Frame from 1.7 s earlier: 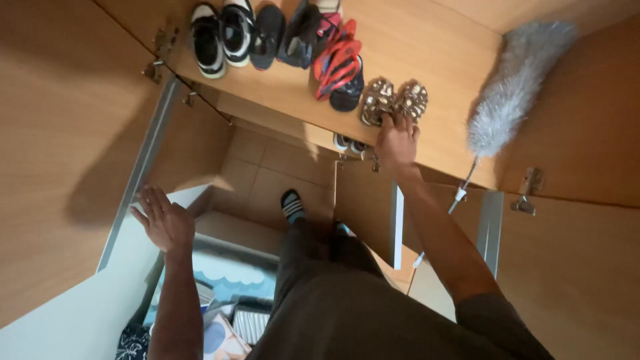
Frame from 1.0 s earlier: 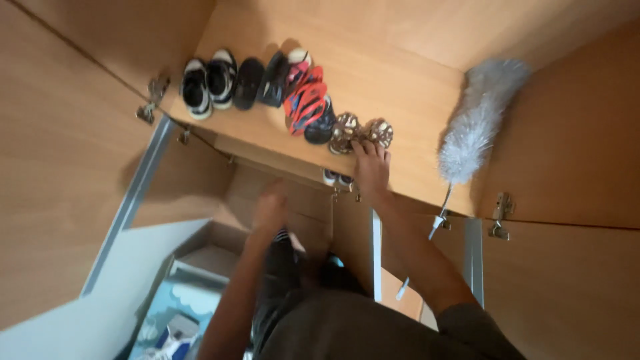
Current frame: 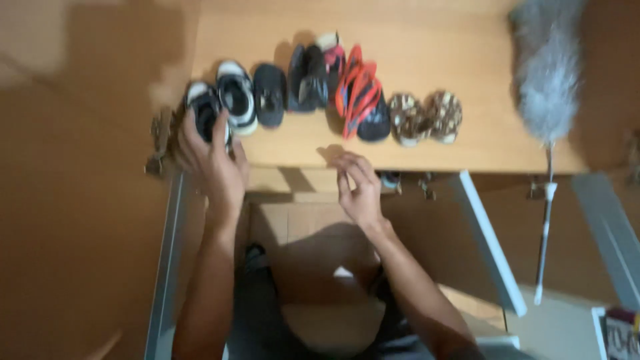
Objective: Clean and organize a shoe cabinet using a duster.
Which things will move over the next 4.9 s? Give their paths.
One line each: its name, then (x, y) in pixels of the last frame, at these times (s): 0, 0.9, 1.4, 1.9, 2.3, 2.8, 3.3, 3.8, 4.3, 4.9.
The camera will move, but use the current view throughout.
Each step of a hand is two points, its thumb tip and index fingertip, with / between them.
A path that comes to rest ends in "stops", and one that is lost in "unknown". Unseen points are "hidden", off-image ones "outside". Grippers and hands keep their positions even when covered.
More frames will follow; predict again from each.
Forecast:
grey fluffy duster: (548, 105) (542, 112) (537, 98) (515, 85) (361, 79) (360, 75) (375, 118) (371, 152) (390, 225) (354, 196)
left hand: (236, 139)/(225, 117) (275, 202)/(270, 191) (289, 331)/(291, 328) unknown
right hand: (341, 170)/(334, 162) (528, 213)/(547, 200) (538, 205)/(539, 196) (500, 197)/(505, 182) (375, 195)/(377, 178) (373, 191)/(374, 170) (379, 221)/(378, 200) (378, 261)/(377, 239) (416, 340)/(415, 315) (369, 272)/(371, 261)

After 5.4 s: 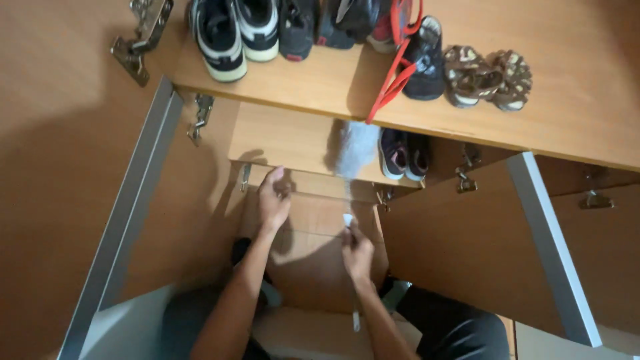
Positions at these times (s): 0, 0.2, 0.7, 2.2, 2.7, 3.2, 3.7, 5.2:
grey fluffy duster: (354, 160) (285, 164) (310, 168) (280, 169) (336, 162) (353, 162) (290, 177) (325, 173)
left hand: (286, 191)/(282, 170) (286, 184)/(283, 160) (293, 197)/(285, 178) (303, 199)/(295, 177) (297, 202)/(288, 182) (294, 201)/(292, 185) (318, 212)/(316, 200) (315, 236)/(312, 220)
right hand: (347, 234)/(349, 229) (346, 244)/(347, 238) (345, 254)/(348, 240) (341, 252)/(343, 240) (354, 245)/(353, 238) (347, 238)/(348, 228) (345, 264)/(346, 251) (361, 266)/(356, 264)

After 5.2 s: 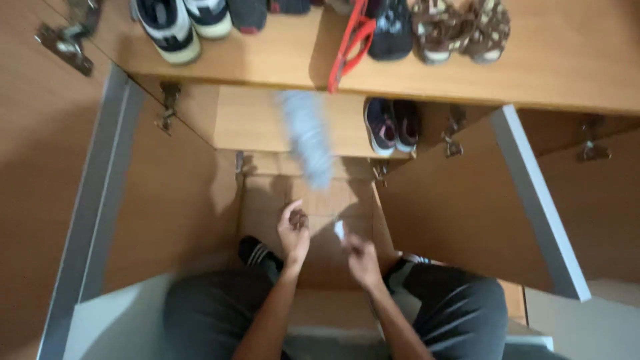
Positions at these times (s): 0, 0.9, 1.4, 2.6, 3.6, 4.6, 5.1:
grey fluffy duster: (311, 155) (268, 144) (277, 142) (330, 154) (353, 167) (513, 252) outside
left hand: (306, 219)/(301, 204) (304, 212)/(298, 198) (312, 212)/(306, 197) (323, 219)/(318, 204) (343, 222)/(344, 207) outside outside
right hand: (355, 245)/(350, 244) (322, 219)/(318, 210) (329, 210)/(324, 201) (363, 237)/(358, 229) (383, 270)/(378, 250) outside outside

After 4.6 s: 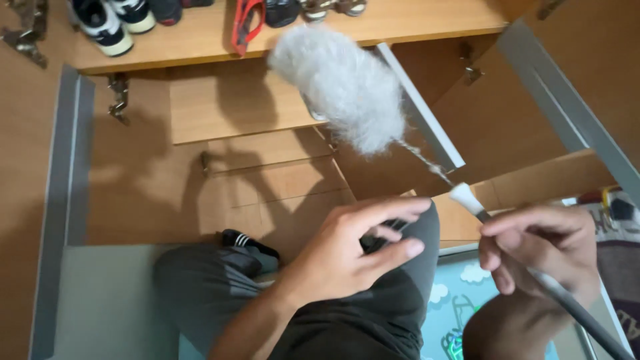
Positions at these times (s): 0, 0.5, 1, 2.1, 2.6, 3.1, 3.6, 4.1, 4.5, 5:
grey fluffy duster: (360, 110) (409, 13) outside (416, 24) stops
brown patterned sandal: (316, 8) (316, 8) (316, 8) (325, 24) (287, 110) (324, 121) (313, 103) (320, 109) (318, 105) (318, 103)
brown patterned sandal: (350, 6) (350, 6) (350, 6) (352, 19) (320, 94) (341, 114) (337, 100) (340, 103) (343, 103) (339, 99)
left hand: (416, 242)/(424, 200) (484, 186)/(491, 140) (358, 54)/(356, 38) (328, 52)/(324, 37) (301, 132)/(296, 124) (328, 138)/(328, 134) (318, 121)/(316, 114) (323, 130)/(322, 124) (322, 122)/(323, 120) (314, 122)/(321, 111)
right hand: (498, 226)/(478, 218) (559, 174)/(548, 161) (402, 38)/(409, 20) (359, 41)/(358, 28) (319, 119)/(328, 110) (340, 131)/(344, 129) (330, 122)/(334, 115) (331, 119)/(333, 114) (340, 111)/(336, 110) (332, 113)/(332, 106)

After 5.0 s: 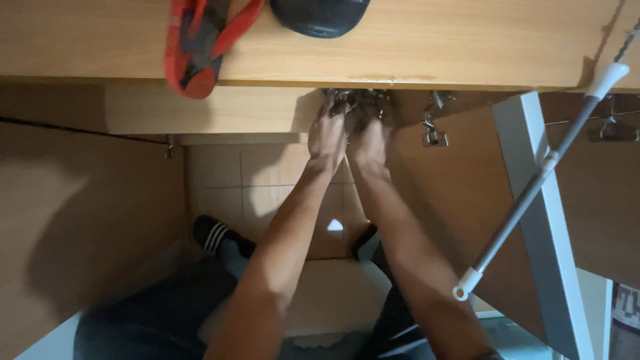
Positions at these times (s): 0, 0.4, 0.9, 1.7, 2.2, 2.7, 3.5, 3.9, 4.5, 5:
brown patterned sandal: (339, 101) (323, 107) stops
small black leather shoe: (320, 15) (320, 15) (320, 15) outside outside outside outside outside outside outside
small black leather shoe: hidden hidden hidden outside outside outside outside outside outside (217, 88)
red flip-flop: (201, 44) (201, 44) (201, 44) (215, 11) (221, 35) (138, 22) outside stops
left hand: (328, 125)/(341, 110) (305, 129)/(309, 111) (225, 108)/(198, 93) (213, 81)/(174, 38) (230, 100)/(192, 58) (169, 89)/(138, 58) (171, 73)/(132, 24) (121, 64)/outside (5, 12)/outside (160, 197)/(134, 189)
right hand: (357, 123)/(359, 109) (339, 136)/(338, 125) (281, 106)/(279, 79) outside outside (372, 4)/outside outside outside outside (246, 230)/(260, 199)

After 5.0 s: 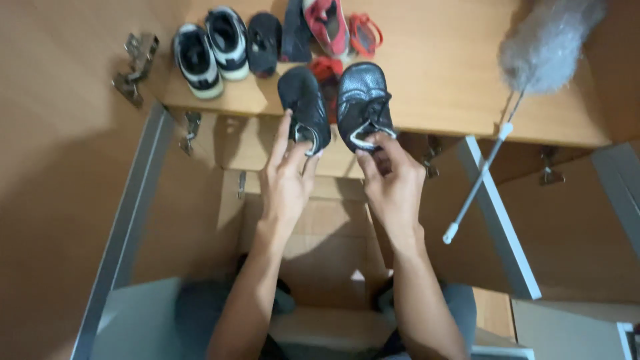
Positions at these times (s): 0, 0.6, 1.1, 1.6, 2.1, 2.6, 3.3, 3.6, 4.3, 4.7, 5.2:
small black leather shoe: (304, 108) (323, 167) (325, 160) (327, 154) (323, 137) (323, 137) (323, 137) (323, 137) hidden hidden hidden
small black leather shoe: (364, 105) (351, 169) (349, 158) (349, 154) (345, 138) (345, 138) (345, 138) (345, 138) hidden hidden hidden
red flip-flop: (327, 80) (327, 80) (327, 80) (327, 80) (327, 80) (329, 86) (330, 105) (326, 169) (324, 157) (325, 158) (326, 149)
red flip-flop: (364, 35) (364, 35) (364, 35) (364, 35) (364, 35) (364, 35) (382, 60) (359, 176) (346, 159) (348, 159) (351, 150)
left hand: (318, 153)/(311, 147) (323, 192)/(325, 181) (324, 160)/(324, 155) (319, 168)/(324, 154) (321, 144)/(321, 138) (324, 114)/(313, 117) (324, 138)/(315, 122) (317, 198)/(311, 185) (318, 166)/(316, 159) (320, 162)/(315, 155) (321, 161)/(318, 154)
right hand: (360, 153)/(369, 140) (352, 192)/(355, 183) (352, 157)/(350, 154) (353, 162)/(351, 152) (358, 138)/(359, 134) (376, 56)/(362, 67) (382, 104)/(375, 106) (361, 210)/(355, 206) (346, 172)/(343, 170) (350, 165)/(346, 168) (359, 164)/(359, 163)

